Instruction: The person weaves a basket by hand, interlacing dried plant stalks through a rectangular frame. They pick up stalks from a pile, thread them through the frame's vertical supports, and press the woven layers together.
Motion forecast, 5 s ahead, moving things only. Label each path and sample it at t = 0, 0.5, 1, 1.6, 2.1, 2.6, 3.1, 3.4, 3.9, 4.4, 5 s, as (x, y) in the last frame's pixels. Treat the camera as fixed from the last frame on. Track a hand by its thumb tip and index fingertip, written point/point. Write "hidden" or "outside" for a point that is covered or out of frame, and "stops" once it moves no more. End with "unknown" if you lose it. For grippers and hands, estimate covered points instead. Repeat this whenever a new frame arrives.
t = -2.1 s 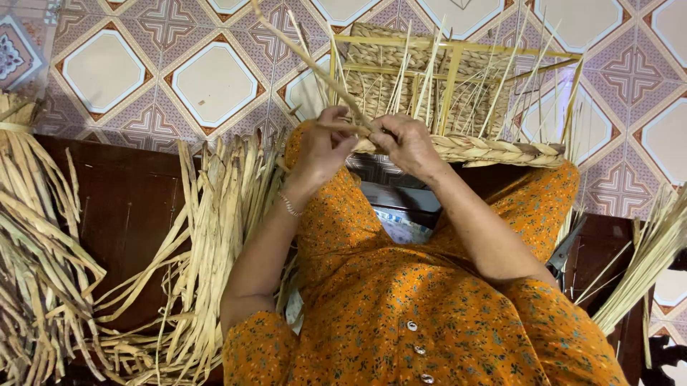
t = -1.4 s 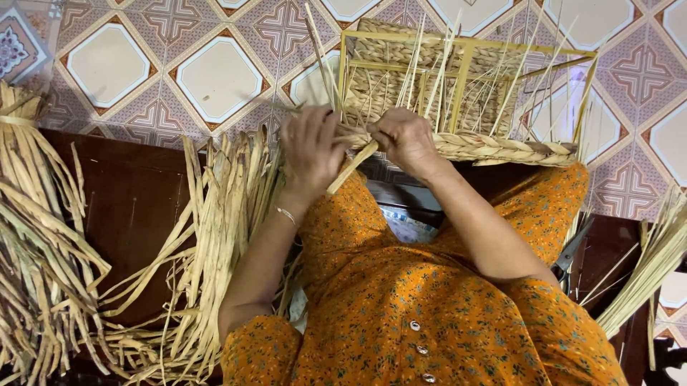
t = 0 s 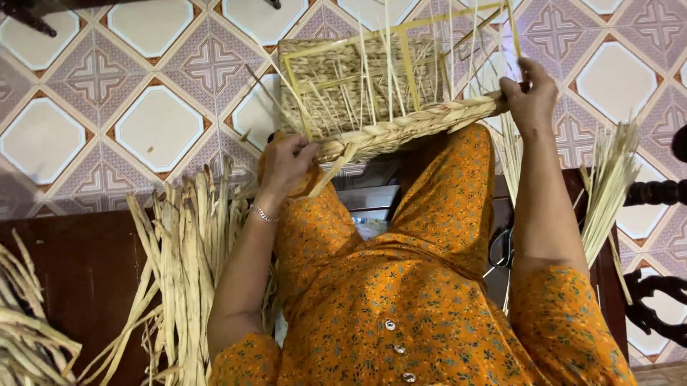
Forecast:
long dried plant stalk: (331, 174) (334, 182) (340, 162) (253, 129) (283, 133) (309, 140) (311, 147) (318, 156) (321, 157) (316, 164) (313, 176)
short dried plant stalk: (324, 150) (332, 149) (291, 163) (258, 179) (328, 167) (322, 179) (322, 173) (288, 152) (298, 93) (292, 127) (269, 162)
left hand: (317, 146)/(309, 151) (319, 152)/(314, 151) (333, 172)/(325, 167) (320, 144)/(325, 140) (285, 139)/(304, 139) (309, 145)/(308, 135) (309, 155)/(297, 145) (309, 159)/(304, 165) (314, 154)/(315, 162) (307, 130)/(318, 122) (292, 156)/(292, 152)
right hand: (502, 80)/(515, 61) (351, 129)/(356, 131) (349, 119)/(354, 97) (345, 140)/(340, 135) (345, 134)/(341, 132) (332, 141)/(336, 138) (334, 128)/(338, 99) (327, 138)/(323, 135) (326, 129)/(325, 108) (325, 140)/(323, 140) (306, 147)/(319, 139)

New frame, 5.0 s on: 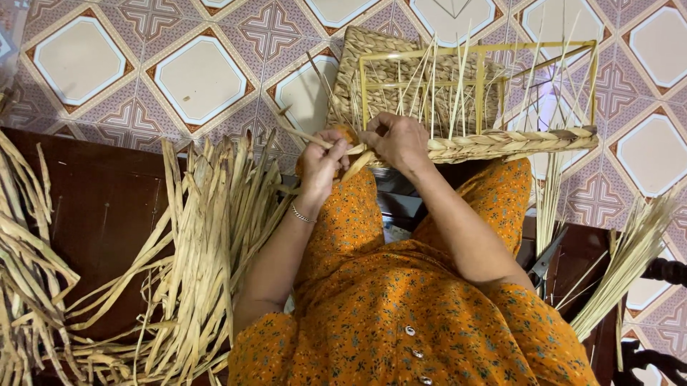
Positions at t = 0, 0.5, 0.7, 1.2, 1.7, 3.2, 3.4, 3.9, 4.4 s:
woven basket with yellow rectangular frame: (476, 107) (479, 106) (475, 107) (480, 109) (504, 83) (440, 111) (454, 115) (439, 112) (432, 114)
long dried plant stalk: (356, 166) (339, 171) (353, 163) (341, 123) (439, 24) (397, 62) (392, 102) (394, 75) (477, 64)
short dried plant stalk: (317, 140) (325, 148) (317, 150) (348, 151) hidden hidden hidden (476, 178) (443, 198)
left hand: (341, 141)/(342, 137) (303, 135)/(264, 121) (355, 173)/(340, 159) (339, 124)/(334, 106) (366, 142)/(360, 122) (374, 150)/(361, 129) (456, 185)/(464, 167) (460, 182)/(464, 160) (472, 170)/(465, 166)
right hand: (359, 136)/(372, 132) (370, 128)/(372, 122) (372, 131)/(370, 123) (365, 140)/(375, 134) (510, 48)/(507, 44) (502, 164)/(510, 149) (500, 170)/(511, 162) (500, 168)/(503, 163) (501, 172)/(501, 165)

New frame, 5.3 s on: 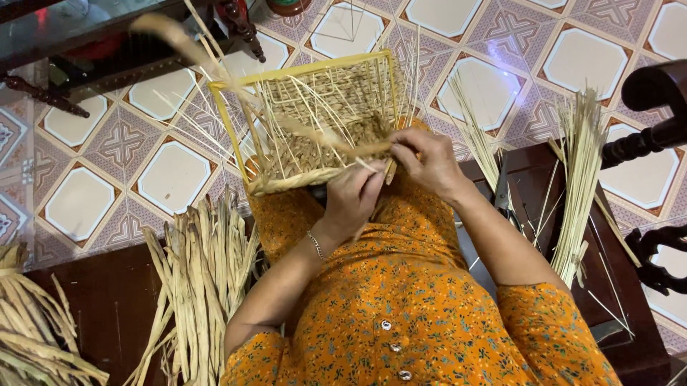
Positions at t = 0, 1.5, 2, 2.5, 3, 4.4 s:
long dried plant stalk: (258, 104) (272, 196) (368, 172) (371, 173) (367, 171) (343, 227)
short dried plant stalk: (384, 175) (359, 196) (364, 148) (370, 141) (341, 147) hidden
left hand: (378, 171)/(382, 166) (380, 175)/(373, 168) (356, 151)/(357, 155) (363, 156)/(352, 168) (380, 187)/(379, 179) (188, 204)/(192, 205)
right hand: (390, 147)/(388, 143) (390, 165)/(376, 152) (385, 162)/(386, 155) (389, 161)/(389, 156) (377, 158)/(376, 151) (396, 145)/(397, 148)

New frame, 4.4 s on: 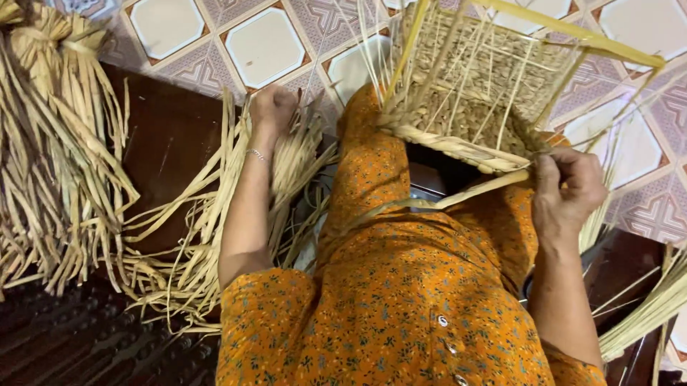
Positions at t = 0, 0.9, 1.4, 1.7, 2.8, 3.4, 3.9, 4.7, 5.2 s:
woven basket with yellow rectangular frame: (483, 91) (491, 92) (507, 100) (503, 101) (497, 102) (510, 102) (497, 103) (506, 105) (509, 108)
long dried plant stalk: (429, 204) (442, 209) (478, 200) (492, 193) (365, 176) (424, 227) (418, 223) (355, 174) (455, 83)
dried plant stalk with dark tip: (292, 99) (358, 76) (404, 148) (400, 149) (460, 69) (399, 135) (368, 149) (406, 129) (388, 122)
left hand: (291, 89)/(292, 93) (360, 81)/(365, 78) (527, 173)/(530, 162) (506, 174)/(520, 170) (496, 150)/(485, 146) (505, 193)/(508, 179) (447, 171)/(438, 170) (427, 169)/(447, 163) (489, 151)/(484, 125)
right hand: (548, 161)/(547, 164) (537, 171)/(547, 169) (529, 189)/(543, 188) (532, 172)/(546, 178) (522, 176)/(527, 164) (508, 175)/(508, 169) (513, 166)/(520, 173) (500, 176)/(505, 157) (508, 158)/(513, 143)

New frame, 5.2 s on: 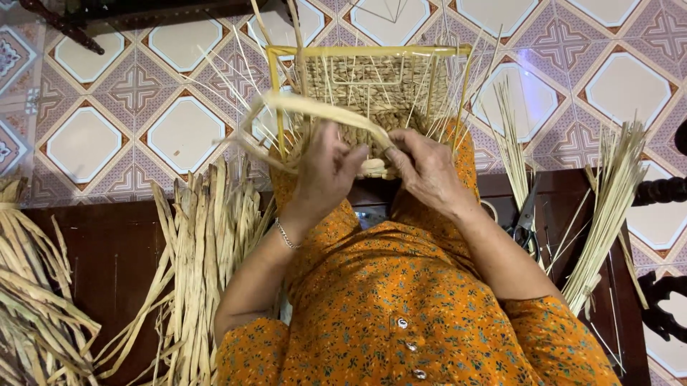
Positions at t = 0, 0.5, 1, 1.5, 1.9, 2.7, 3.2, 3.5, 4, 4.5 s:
long dried plant stalk: (317, 109) (329, 55) (321, 62) (352, 65) (356, 71) (510, 90) (420, 59) (479, 145) (474, 109) (417, 96)
dried plant stalk with dark tip: (274, 163) (269, 168) (267, 163) (267, 169) (273, 195) (273, 214) (272, 216) (275, 213) (355, 182) (348, 186)
left hand: (367, 152)/(355, 133) (360, 135)/(364, 129) (367, 141)/(376, 140) (357, 144)/(363, 135) (364, 153)/(365, 143) (355, 157)/(354, 139) (362, 152)/(357, 151) (344, 161)/(337, 154) (349, 172)/(348, 163) (333, 190)/(337, 182)
right hand: (388, 151)/(387, 137) (389, 141)/(394, 127) (363, 159)/(375, 150) (377, 158)/(387, 154) (387, 97)/(402, 63) (396, 152)/(395, 149) (371, 152)/(387, 125) (398, 130)/(388, 120) (363, 155)/(369, 150) (371, 140)/(373, 141)

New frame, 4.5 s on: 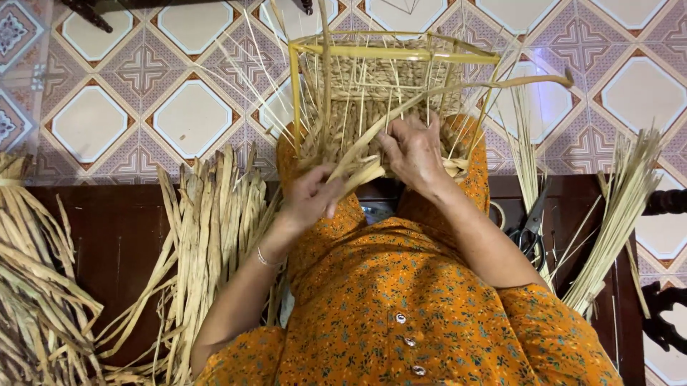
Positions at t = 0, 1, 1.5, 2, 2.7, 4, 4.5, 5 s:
long dried plant stalk: (429, 94) (285, 182) (267, 198) (276, 217) (261, 199) (262, 224) (325, 198) (300, 214)
dried plant stalk with dark tip: (354, 182) (322, 203) (282, 208) (313, 208) (360, 182) (299, 115) (330, 167) (329, 171)
left hand: (339, 186)/(343, 177) (285, 209)/(290, 209) (375, 164)/(374, 151) (368, 167)/(369, 165) (355, 172)/(350, 172) (363, 178)/(364, 179) (323, 170)/(312, 162) (309, 178)/(303, 179)
right hand: (379, 137)/(381, 137) (383, 147)/(387, 143) (412, 137)/(405, 115) (376, 144)/(391, 146) (377, 151)/(387, 117) (378, 156)/(376, 152) (361, 170)/(362, 155) (381, 153)/(388, 152)

